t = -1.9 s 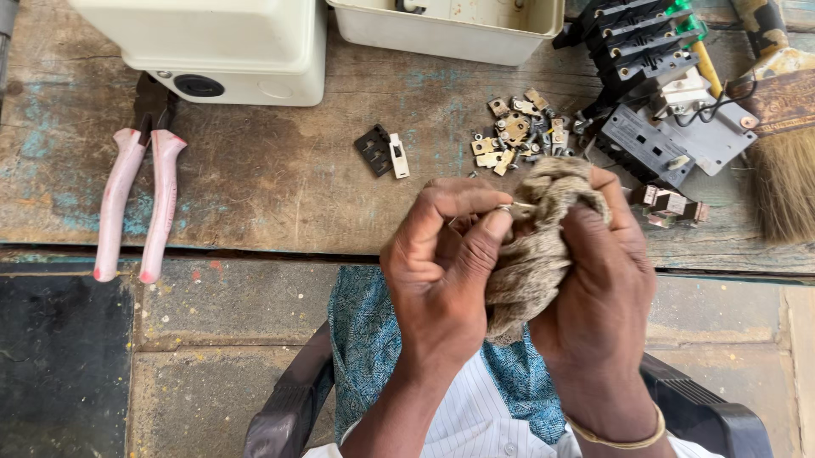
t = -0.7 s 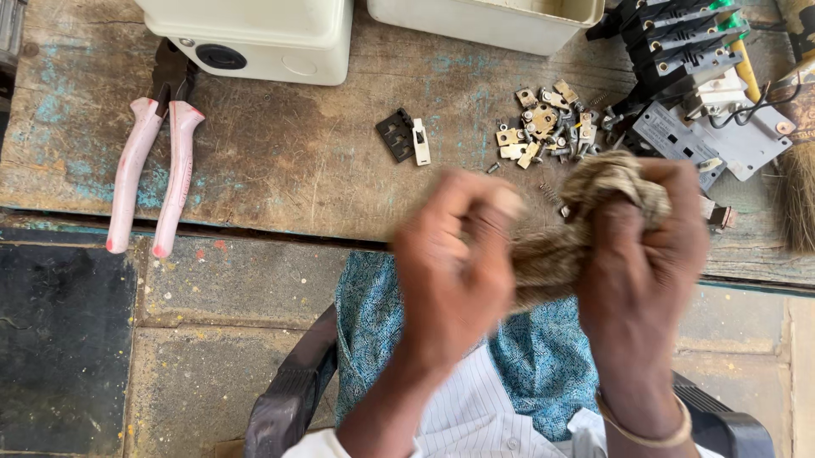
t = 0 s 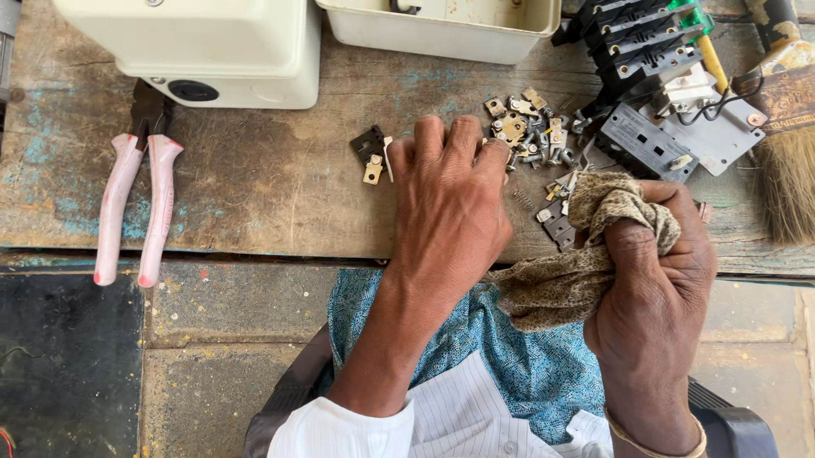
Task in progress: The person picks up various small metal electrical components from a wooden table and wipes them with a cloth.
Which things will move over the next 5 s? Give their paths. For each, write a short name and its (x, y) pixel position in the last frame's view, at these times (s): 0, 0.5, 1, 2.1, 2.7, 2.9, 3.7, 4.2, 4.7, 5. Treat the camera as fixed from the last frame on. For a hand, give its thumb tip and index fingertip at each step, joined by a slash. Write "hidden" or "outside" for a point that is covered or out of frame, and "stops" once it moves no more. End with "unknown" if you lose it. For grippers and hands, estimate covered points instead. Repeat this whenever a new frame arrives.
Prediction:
small brass contact plate: (498, 169) (514, 189) (536, 216) (529, 223) (518, 228) (506, 223) hidden hidden hidden (526, 229)
left hand: (488, 181)/(495, 156) (502, 180)/(498, 166) (532, 219)/(533, 205) (520, 233)/(517, 239) (508, 231)/(500, 225) (507, 224)/(495, 220) (516, 241)/(524, 200) (525, 239)/(531, 182) (504, 236)/(509, 172) (514, 241)/(519, 188)
right hand: (624, 206)/(611, 207) (636, 210)/(618, 185) (560, 229)/(563, 209) (549, 224)/(553, 211) (659, 188)/(635, 172) (630, 236)/(652, 162) (540, 226)/(550, 209) (572, 204)/(577, 196) (548, 249)/(562, 234) (563, 163)/(564, 155)

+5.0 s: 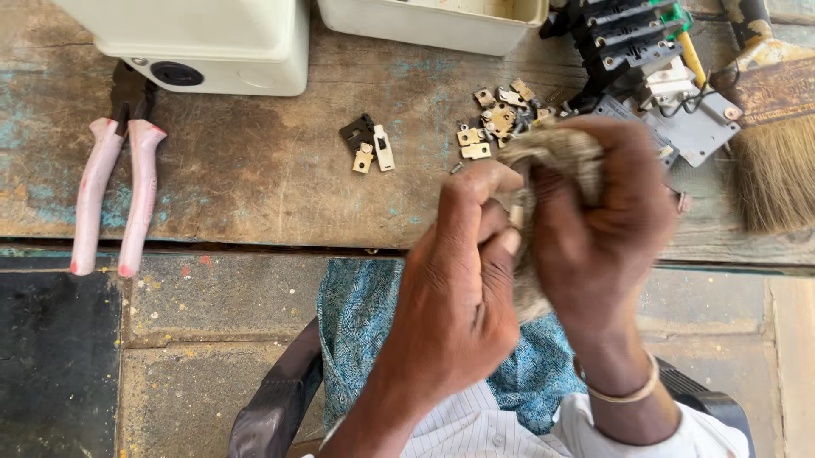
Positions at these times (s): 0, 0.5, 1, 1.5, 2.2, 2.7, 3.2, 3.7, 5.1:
small brass contact plate: (516, 216) (510, 217) (504, 217) (498, 218) (415, 184) (362, 163) stops
small brass contact plate: (476, 151) (476, 151) (476, 151) (476, 151) (476, 151) hidden hidden hidden (502, 205)
left hand: (503, 231)/(507, 179) (497, 222)/(517, 210) (490, 213)/(512, 220) (480, 213)/(492, 238) (366, 154)/(366, 156) (462, 186)/(467, 164) (515, 202)/(523, 198) (525, 204)/(522, 210) (486, 203)/(491, 242)
right hand: (549, 154)/(550, 147) (524, 215)/(525, 183) (557, 223)/(546, 195) (577, 192)/(557, 193) (577, 198)/(580, 207) (590, 211)/(597, 209) (545, 191)/(567, 184) (537, 193)/(560, 181) (549, 171)/(538, 181)

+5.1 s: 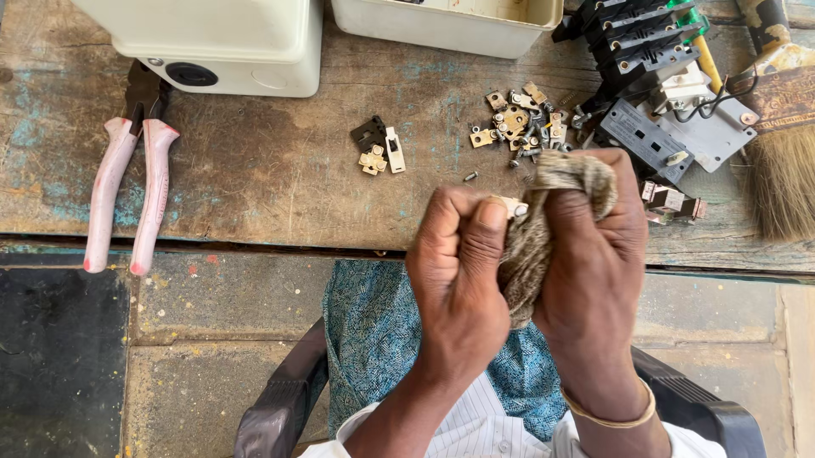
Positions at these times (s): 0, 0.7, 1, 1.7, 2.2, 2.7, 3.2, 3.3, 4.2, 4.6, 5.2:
small brass contact plate: (513, 207) (519, 229) (431, 184) (395, 168) (367, 156) stops
small brass contact plate: (483, 137) (483, 137) (483, 137) (483, 137) hidden hidden hidden hidden hidden (530, 224) (538, 215)
left hand: (498, 205)/(501, 244) (507, 217)/(499, 226) (424, 167)/(414, 186) (461, 149)/(463, 128) (463, 160)/(473, 117) (533, 217)/(539, 184) (525, 230)/(537, 199) (534, 228)/(540, 201) (519, 241)/(524, 207) (516, 230)/(529, 188) (533, 230)/(532, 224)
right hand: (562, 173)/(550, 183) (571, 214)/(538, 209) (472, 278)/(476, 287) (534, 229)/(526, 238) (547, 233)/(539, 238) (544, 211)/(546, 216) (553, 198)/(546, 191) (585, 161)/(572, 172) (551, 204)/(540, 189) (667, 222)/(598, 199) (556, 219)/(550, 224)

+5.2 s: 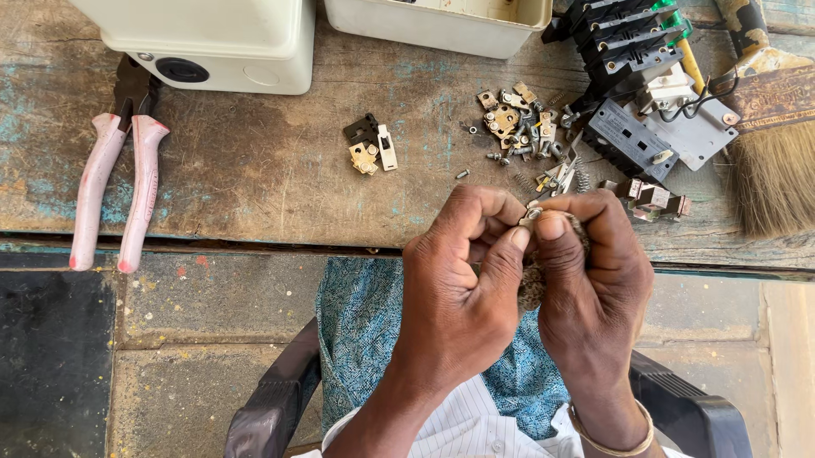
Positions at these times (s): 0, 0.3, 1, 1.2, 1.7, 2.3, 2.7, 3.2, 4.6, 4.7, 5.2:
small brass contact plate: (530, 215) (527, 215) (506, 208) (506, 205) (516, 221) (529, 229) (539, 234) hidden hidden hidden (540, 253)
left hand: (524, 230)/(523, 224) (523, 223)/(535, 186) (489, 209)/(491, 209) (489, 210)/(492, 210) (490, 221)/(495, 219) (505, 218)/(510, 214) (518, 226)/(524, 226) (514, 218)/(521, 210) (535, 271)/(544, 280) (541, 269)/(547, 281) (528, 254)/(530, 258)
right hand: (546, 219)/(540, 224) (633, 223)/(584, 209) (498, 235)/(512, 227) (500, 230)/(511, 224) (567, 195)/(576, 193) (519, 234)/(539, 238) (630, 229)/(603, 242) (532, 223)/(539, 204) (566, 242)/(564, 226) (605, 216)/(602, 208) (666, 277)/(700, 241)

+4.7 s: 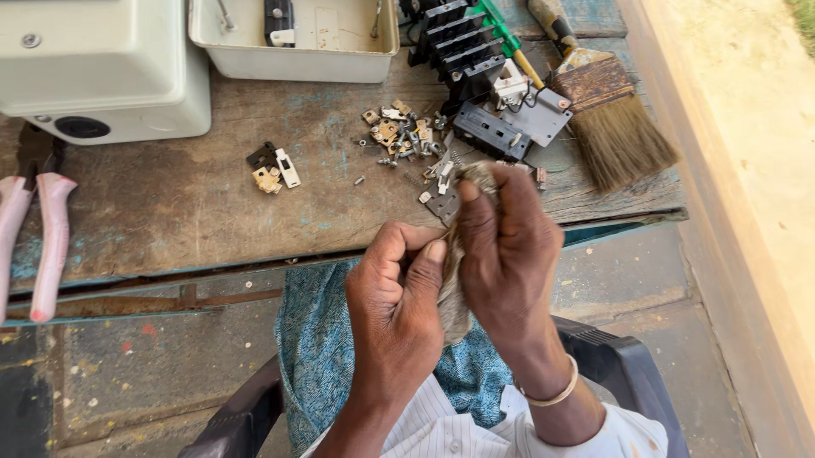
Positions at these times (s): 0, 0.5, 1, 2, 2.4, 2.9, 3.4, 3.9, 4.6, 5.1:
small brass contact plate: hidden (424, 233) (395, 215) hidden hidden hidden (266, 154) stops
small brass contact plate: (387, 131) (387, 131) (387, 131) (387, 131) (387, 131) (387, 131) hidden hidden (439, 192) (437, 199)
left hand: (433, 242)/(441, 252) (421, 233)/(422, 234) (415, 224)/(420, 212) (416, 230)/(424, 195) (420, 235)/(429, 220) (280, 188)/(274, 165) (385, 154)/(388, 142) (410, 159)/(411, 151) (425, 186)/(411, 156) (422, 196)/(411, 171)
right hand: (469, 190)/(470, 187) (522, 227)/(536, 195) (433, 236)/(438, 208) (433, 214)/(437, 195) (423, 202)/(435, 193) (439, 227)/(448, 220) (467, 217)/(477, 217) (482, 205)/(489, 194) (502, 157)/(503, 157) (491, 144)/(483, 157)

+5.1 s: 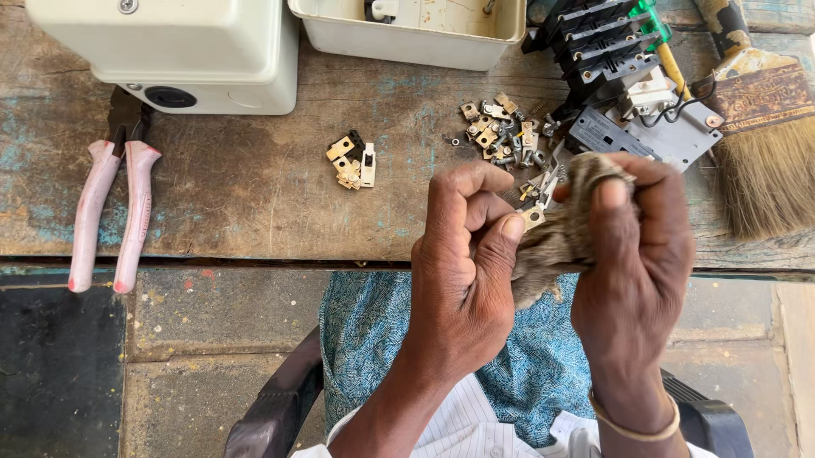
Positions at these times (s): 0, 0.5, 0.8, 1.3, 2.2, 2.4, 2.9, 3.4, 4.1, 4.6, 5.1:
small brass contact plate: (531, 218) (526, 212) (523, 211) (513, 221) (531, 229) hidden hidden hidden hidden hidden (512, 222)
left hand: (514, 214)/(506, 183) (516, 217)/(524, 207) (521, 216)/(523, 213) (506, 211)/(515, 205) (515, 236)/(497, 182) (521, 237)/(512, 190) (527, 240)/(534, 189) (525, 244)/(522, 196) (521, 244)/(534, 203) (531, 235)/(528, 209) (504, 224)/(507, 218)
right hand: (622, 166)/(601, 176) (552, 214)/(544, 217) (533, 218)/(539, 217) (668, 199)/(648, 207) (612, 197)/(598, 194) (531, 220)/(534, 223) (538, 212)/(535, 230) (538, 212)/(541, 235) (561, 213)/(533, 231) (545, 215)/(523, 206) (531, 234)/(518, 219)

